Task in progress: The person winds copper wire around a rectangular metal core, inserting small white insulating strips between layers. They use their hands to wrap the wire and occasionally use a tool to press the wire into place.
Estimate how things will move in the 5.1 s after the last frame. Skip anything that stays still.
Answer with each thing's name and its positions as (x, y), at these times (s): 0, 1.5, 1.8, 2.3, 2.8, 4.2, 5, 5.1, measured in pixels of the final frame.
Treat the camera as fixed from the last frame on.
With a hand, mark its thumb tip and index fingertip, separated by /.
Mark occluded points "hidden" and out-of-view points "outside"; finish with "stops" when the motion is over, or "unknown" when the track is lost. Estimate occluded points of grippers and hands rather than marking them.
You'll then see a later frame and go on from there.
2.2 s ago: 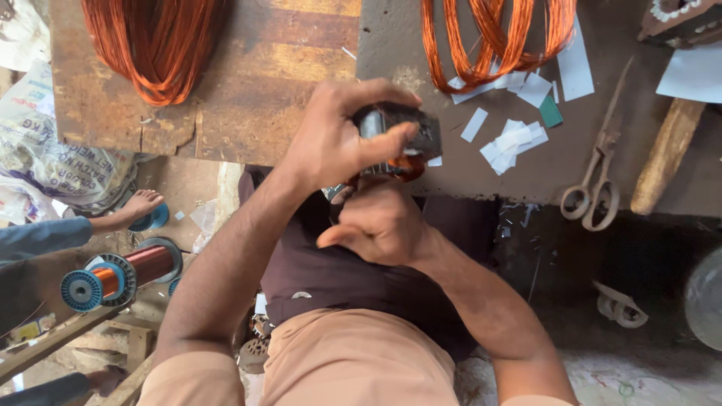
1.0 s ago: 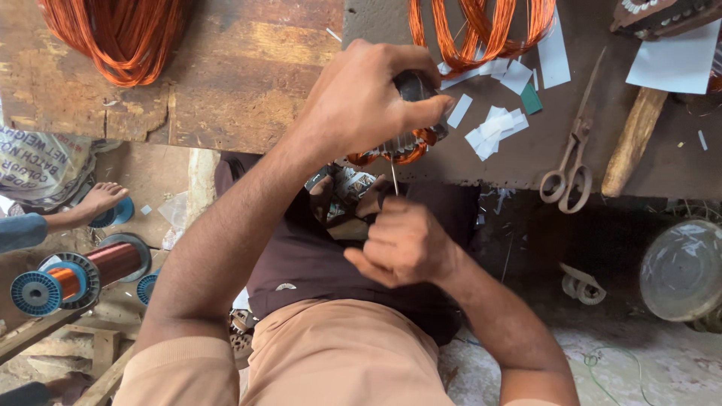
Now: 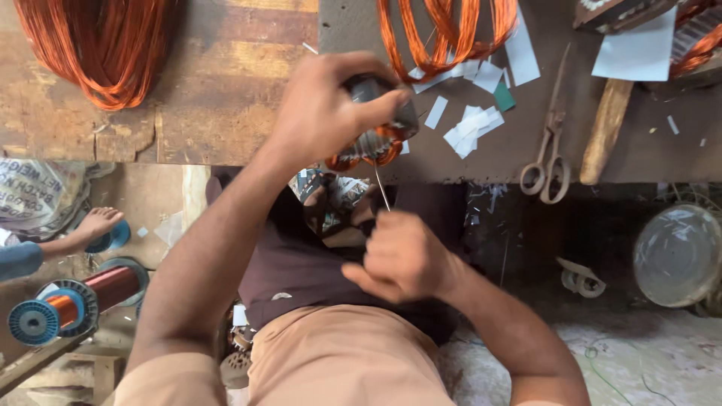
metal stator core with copper windings: (378, 122) (346, 131) (354, 140) stops
red-handled screwdriver: (386, 203) (541, 83) stops
looped copper wire coil: (479, 28) outside (459, 105) (419, 217) (417, 238) (401, 256) (395, 225) (397, 221)
left hand: (396, 97)/(395, 74) (334, 154)/(306, 86) (319, 87)/(345, 34) (398, 207)/(430, 180) (298, 175)/(324, 155) (298, 238)/(298, 257) (330, 195)/(335, 222) (335, 194)/(340, 221)
right hand: (346, 265)/(392, 270) outside (554, 134)/(557, 121) (478, 238)/(467, 218) (474, 249)/(455, 235) (512, 271)/(493, 275) (488, 230)/(477, 221) (494, 225)/(488, 215)

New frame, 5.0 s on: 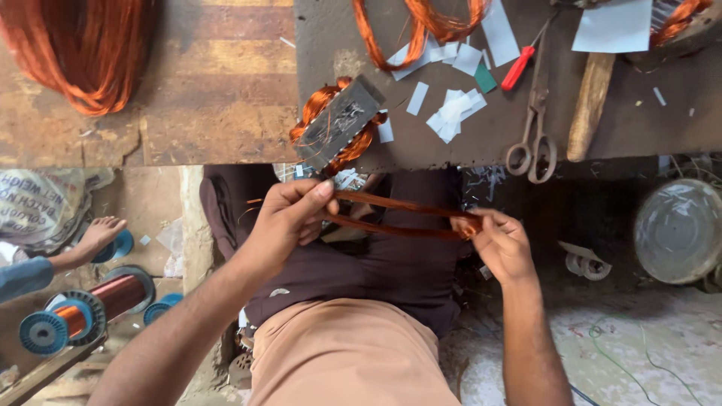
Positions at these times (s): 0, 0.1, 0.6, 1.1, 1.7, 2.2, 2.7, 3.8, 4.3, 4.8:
metal stator core with copper windings: (338, 125) (338, 125) (338, 125) (338, 125) (341, 113) (346, 120) (349, 114) (347, 114) (345, 113) (338, 121)
looped copper wire coil: (395, 215) (395, 210) (395, 211) (407, 219) (468, 221) (448, 209) (410, 139) (392, 123) (390, 122) (386, 138)
left hand: (325, 185)/(332, 212) (331, 184)/(338, 211) (362, 215)/(371, 206) (363, 209)/(370, 192) (334, 102)/(297, 64) (298, 95)/(299, 89) (336, 99)/(346, 90) (338, 96)/(332, 90) (337, 95)/(331, 87) (339, 97)/(335, 79)
right hand: (488, 216)/(476, 207) (493, 210)/(486, 201) (384, 239)/(388, 226) (399, 249)/(402, 237) (449, 232)/(457, 227) (421, 213)/(432, 208) (381, 135)/(390, 131) (380, 133)/(388, 130) (383, 139)/(381, 129) (472, 145)/(475, 128)

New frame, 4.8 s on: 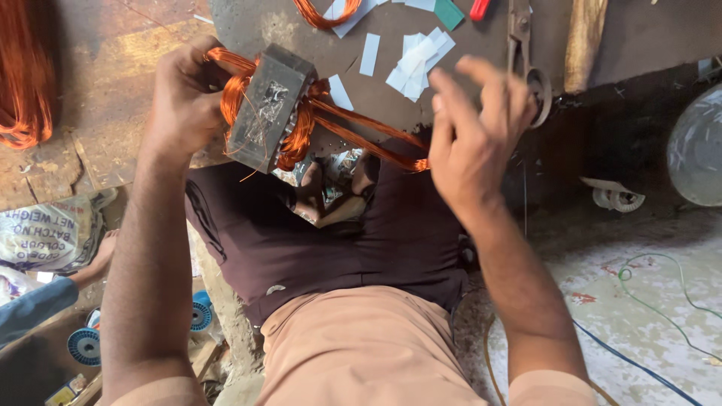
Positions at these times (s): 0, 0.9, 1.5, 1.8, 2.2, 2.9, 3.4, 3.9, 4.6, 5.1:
metal stator core with copper windings: (271, 108) (257, 102) (257, 102) (257, 102) (257, 102) (278, 98) (285, 96) (290, 90) (293, 83) (313, 86)
looped copper wire coil: (333, 115) (308, 109) (308, 109) (308, 109) (323, 97) (339, 96) (346, 93) (338, 94) (339, 86) (356, 96)
small white insulating strip: hidden (430, 143) (367, 219) (345, 239) hidden hidden hidden hidden hidden hidden
left hand: (262, 80)/(252, 60) (324, 209)/(312, 185) (361, 229)/(355, 209) (298, 223)/(293, 216) (199, 97)/(196, 82) (266, 78)/(264, 62) (263, 75)/(258, 70) (263, 73)/(251, 67) (259, 58)/(253, 39) (240, 46)/(230, 24)
right hand: (433, 101)/(431, 80) (439, 146)/(442, 135) (375, 221)/(379, 211) (363, 224)/(367, 214) (325, 124)/(328, 119) (330, 121)/(334, 115) (330, 114)/(332, 105) (340, 132)/(320, 108) (335, 129)/(313, 98) (352, 149)/(344, 118)

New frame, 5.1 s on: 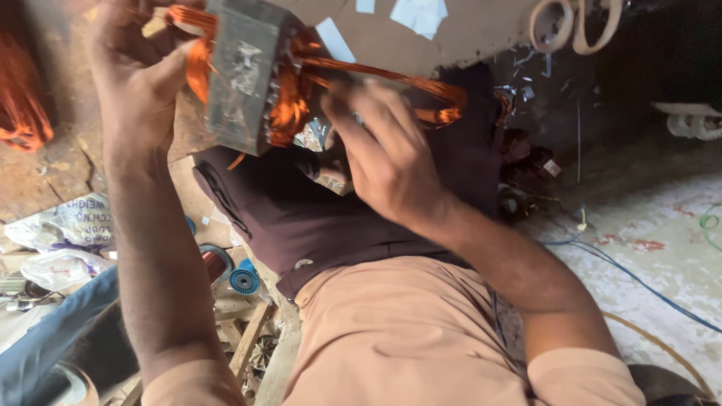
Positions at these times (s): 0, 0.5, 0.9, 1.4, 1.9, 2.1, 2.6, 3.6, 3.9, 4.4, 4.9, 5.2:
metal stator core with copper windings: (250, 74) (242, 93) (257, 83) (263, 81) (260, 81) (260, 81) (258, 81) (274, 93) (273, 88) stops
looped copper wire coil: (327, 70) (316, 117) (329, 129) (325, 123) (318, 120) (316, 119) (316, 123) (330, 140) (330, 146) (314, 131) stops
small white insulating strip: hidden hidden hidden hidden hidden hidden hidden hidden hidden (431, 60) (369, 175) (366, 188)
left hand: (191, 30)/(174, 7) outside (219, 69)/(231, 50) (220, 89)/(238, 73) (228, 97)/(241, 77) (226, 96)/(243, 74) (238, 94)/(247, 71) (235, 87)/(254, 55) (242, 84)/(251, 51) (154, 117)/(148, 100) (354, 179)/(358, 161) (356, 191)/(353, 181)
right hand: (341, 130)/(321, 98) (265, 137)/(271, 130) (339, 100)/(341, 82) (325, 114)/(322, 102) (322, 105)/(317, 93) (319, 101)/(316, 91) (316, 103)/(314, 94) (409, 153)/(408, 145) (422, 119)/(422, 102) (431, 90)/(435, 72) (375, 185)/(376, 164) (371, 191)/(375, 179)

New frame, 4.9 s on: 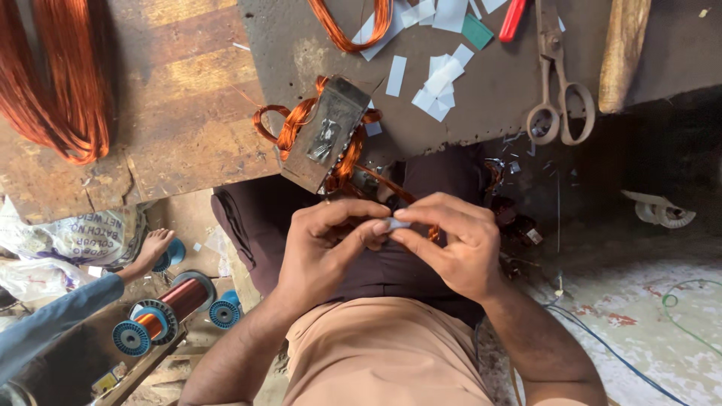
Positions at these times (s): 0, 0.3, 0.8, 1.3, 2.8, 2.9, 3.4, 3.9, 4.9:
metal stator core with copper windings: (326, 134) (326, 134) (326, 134) (326, 134) (345, 133) (346, 127) (291, 112) (287, 118) (286, 134)
looped copper wire coil: (359, 180) (359, 180) (359, 180) (367, 182) (373, 186) (373, 192) (353, 166) (381, 166) (392, 158)
small white insulating strip: (395, 223) (392, 235) (364, 161) hidden hidden hidden hidden hidden hidden
left hand: (381, 226)/(387, 210) (383, 236)/(382, 228) (187, 164)/(193, 173) (242, 127)/(239, 133) (353, 97)/(318, 60) (388, 109)/(343, 64) (304, 85)/(251, 43) (282, 123)/(223, 84) (338, 130)/(312, 76)
right hand: (398, 233)/(403, 215) (395, 238)/(400, 228) (374, 172)/(380, 164) (363, 169)/(371, 164) (426, 215)/(421, 203) (424, 227)/(416, 222) (460, 226)/(446, 219) (488, 223)/(484, 209) (500, 196)/(507, 187)

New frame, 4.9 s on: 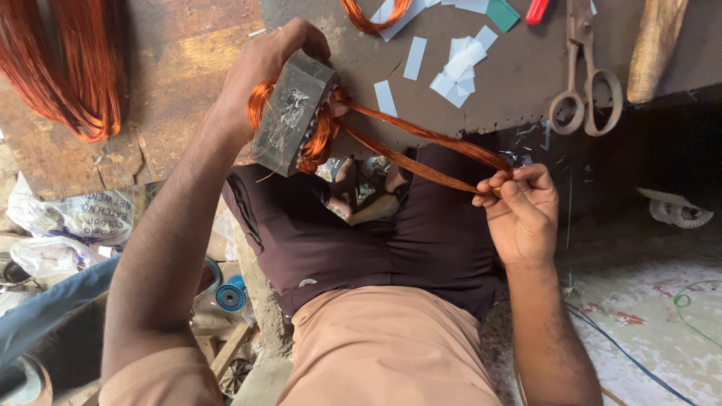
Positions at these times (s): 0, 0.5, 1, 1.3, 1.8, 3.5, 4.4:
looped copper wire coil: (400, 141) (408, 138) (410, 139) (378, 112) (536, 114) (376, 139) (377, 135)
left hand: (346, 110)/(322, 53) (294, 79)/(316, 56) (284, 45)/(306, 24) (549, 178)/(520, 161) (569, 83)/(560, 81) unknown
right hand: (511, 185)/(518, 177) (514, 177)/(523, 163) (523, 192)/(529, 183) (531, 190)/(538, 177) (412, 165)/(390, 149) (347, 147)/(338, 141) (349, 144)/(350, 141)

